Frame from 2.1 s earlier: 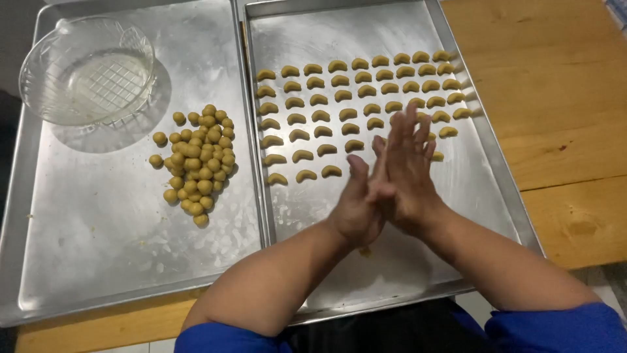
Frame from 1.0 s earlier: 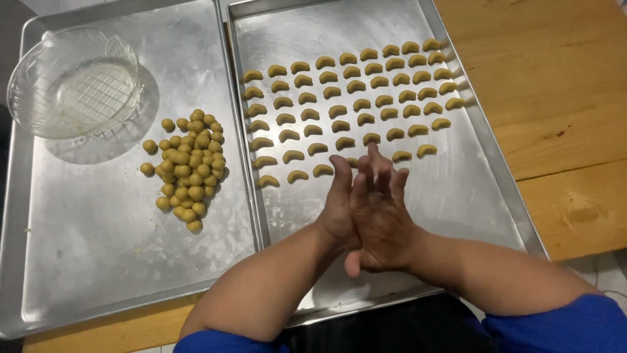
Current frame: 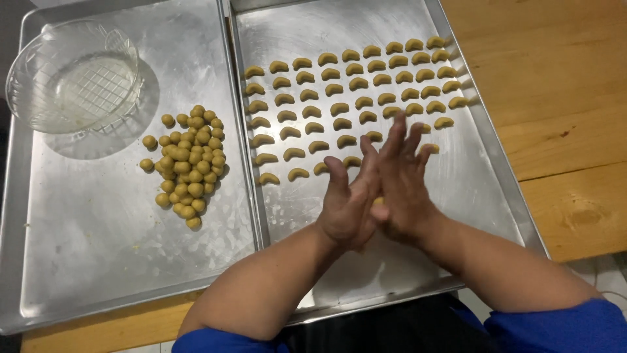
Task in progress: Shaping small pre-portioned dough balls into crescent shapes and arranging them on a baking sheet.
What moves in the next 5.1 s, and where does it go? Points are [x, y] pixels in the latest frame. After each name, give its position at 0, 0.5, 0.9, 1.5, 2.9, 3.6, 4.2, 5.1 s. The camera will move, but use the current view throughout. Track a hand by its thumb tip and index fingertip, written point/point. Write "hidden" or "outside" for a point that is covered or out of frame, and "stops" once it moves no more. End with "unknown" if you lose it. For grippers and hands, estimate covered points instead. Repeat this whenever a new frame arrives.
small yellow dough piece: [378, 201] [375, 204] [372, 207] [367, 212] [380, 203] [454, 138] [458, 119] [463, 113]
left hand: [326, 165]/[393, 146] [326, 167]/[384, 126] [330, 163]/[384, 119] [347, 239]/[391, 133] [350, 155]/[368, 130] [375, 158]/[369, 138] [389, 166]/[388, 146] [387, 167]/[387, 145]
right hand: [371, 228]/[391, 128] [385, 202]/[406, 109] [372, 222]/[390, 122] [383, 207]/[395, 117] [379, 210]/[373, 193] [455, 143]/[461, 127] [459, 119]/[463, 111] [455, 119]/[469, 118]

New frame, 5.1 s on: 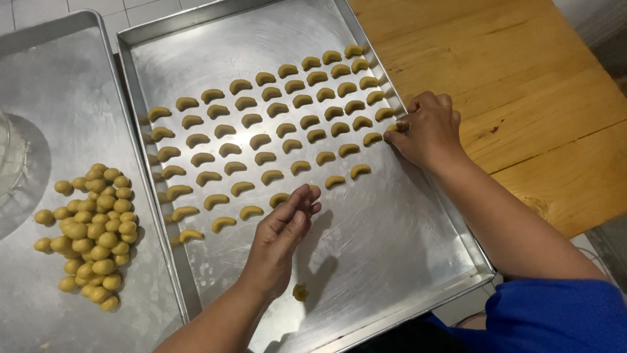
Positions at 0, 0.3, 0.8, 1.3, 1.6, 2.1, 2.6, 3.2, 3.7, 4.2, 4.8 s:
pile of yellow dough balls: [94, 232] [94, 232] [94, 232] [94, 232] [94, 232] [73, 249] [84, 254] [78, 263] [101, 265] [102, 284] [117, 291]
left hand: [303, 217]/[306, 186] [303, 217]/[306, 187] [292, 211]/[295, 183] [248, 251]/[247, 210] [143, 282]/[145, 255] [118, 308]/[81, 289] [113, 320]/[58, 297] [112, 320]/[67, 294] [93, 324]/[72, 299] [110, 326]/[65, 297] [73, 341]/[77, 315]
right hand: [385, 134]/[400, 130] [387, 132]/[399, 131] [376, 173]/[375, 161] [344, 217]/[336, 202] [221, 255]/[205, 241] [104, 203]/[89, 171] [76, 222]/[107, 185] [97, 286]/[90, 215] [67, 235]/[88, 196] [99, 306]/[90, 266] [106, 240]/[93, 243]

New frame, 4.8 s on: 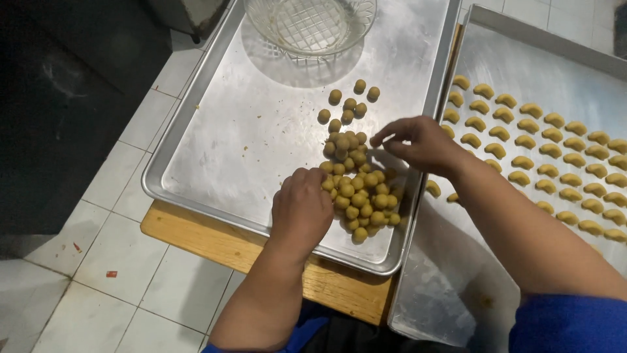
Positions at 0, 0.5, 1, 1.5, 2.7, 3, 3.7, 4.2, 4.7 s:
pile of yellow dough balls: [360, 186] [358, 190] [365, 200] [368, 223] [374, 203] [365, 209] stops
handful of yellow dough balls: hidden hidden hidden [365, 196] [524, 296] [544, 327] [578, 344] stops
left hand: [319, 197]/[322, 180] [325, 183]/[319, 171] [331, 188]/[322, 171] [365, 225]/[353, 179] [389, 206]/[381, 181] [485, 253]/[488, 213] [616, 246]/[620, 273] [584, 198]/[621, 216] [545, 201]/[619, 224]
right hand: [389, 146]/[374, 141] [331, 106]/[338, 66] [345, 181]/[337, 154] [365, 223]/[351, 178] [516, 325]/[494, 286] [558, 345]/[525, 302] [609, 319]/[604, 302] [537, 257]/[588, 209] [537, 321]/[586, 239]

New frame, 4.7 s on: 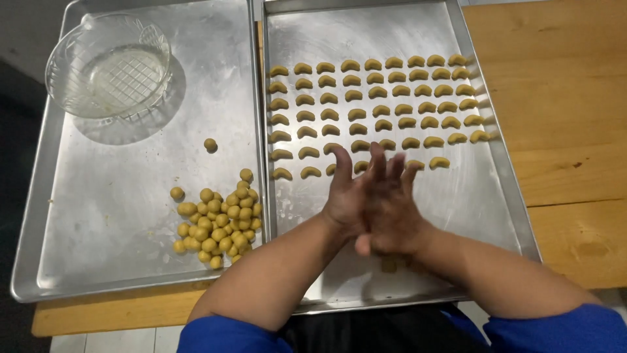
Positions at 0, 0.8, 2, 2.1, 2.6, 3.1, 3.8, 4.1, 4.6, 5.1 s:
left hand: [328, 152]/[378, 147] [338, 142]/[395, 148] [329, 139]/[395, 134] [334, 159]/[394, 143] [343, 149]/[410, 128] [347, 151]/[417, 146] [352, 156]/[417, 127] [368, 163]/[434, 147] [341, 176]/[381, 138] [343, 172]/[404, 132]
right hand: [358, 257]/[354, 172] [355, 266]/[366, 171] [360, 245]/[365, 156] [384, 192]/[405, 115] [364, 177]/[402, 119] [367, 220]/[396, 131] [382, 214]/[402, 128] [371, 262]/[383, 156] [367, 260]/[387, 160] [371, 197]/[382, 134]

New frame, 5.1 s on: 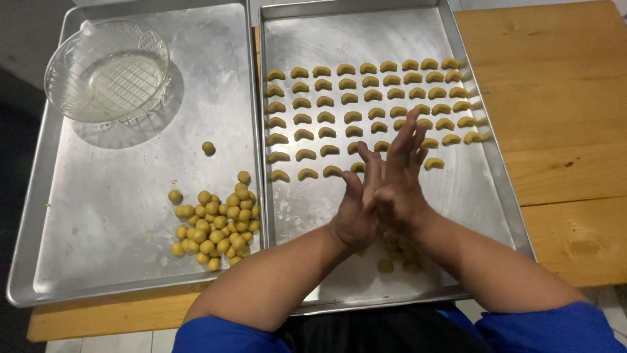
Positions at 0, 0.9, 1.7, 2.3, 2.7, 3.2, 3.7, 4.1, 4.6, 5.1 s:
small yellow dough piece: hidden hidden [428, 222] [473, 162] [460, 158] stops
small yellow dough piece: hidden hidden hidden hidden hidden [392, 233] [382, 207] hidden hidden hidden
left hand: [340, 173]/[398, 134] [336, 156]/[405, 127] [407, 162]/[402, 146] [405, 169]/[392, 155] [399, 165]/[391, 155] [388, 157]/[400, 148] [374, 154]/[405, 157] [337, 145]/[388, 146] [337, 166]/[415, 135] [342, 155]/[409, 141]
right hand: [368, 197]/[378, 136] [371, 206]/[400, 128] [406, 229]/[405, 212] [474, 165]/[474, 154] [460, 162]/[460, 150] [383, 246]/[389, 231] [379, 212]/[379, 198] [356, 264]/[348, 175] [370, 228]/[397, 141] [392, 203]/[426, 120]

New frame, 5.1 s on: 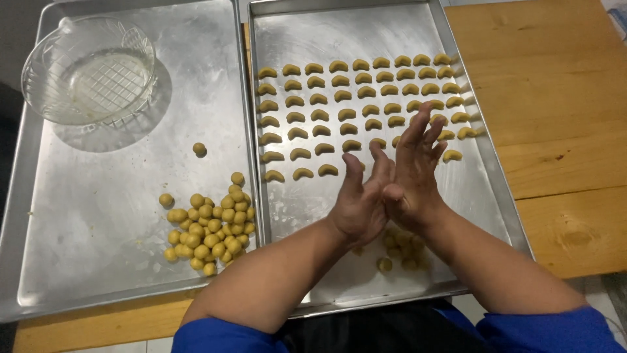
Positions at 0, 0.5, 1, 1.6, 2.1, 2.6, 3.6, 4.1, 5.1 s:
small yellow dough piece: hidden hidden hidden hidden hidden hidden hidden [368, 199] [386, 202]
left hand: [336, 155]/[403, 139] [347, 163]/[400, 143] [344, 154]/[400, 140] [372, 180]/[409, 129] [350, 165]/[401, 128] [355, 155]/[399, 119] [341, 160]/[405, 132] [316, 153]/[363, 133] [373, 162]/[366, 139]
right hand: [388, 203]/[419, 117] [380, 207]/[417, 116] [358, 264]/[384, 154] [376, 228]/[400, 128] [382, 213]/[426, 119] [368, 229]/[397, 130] [363, 257]/[385, 151] [367, 214]/[369, 192] [388, 197]/[383, 190]

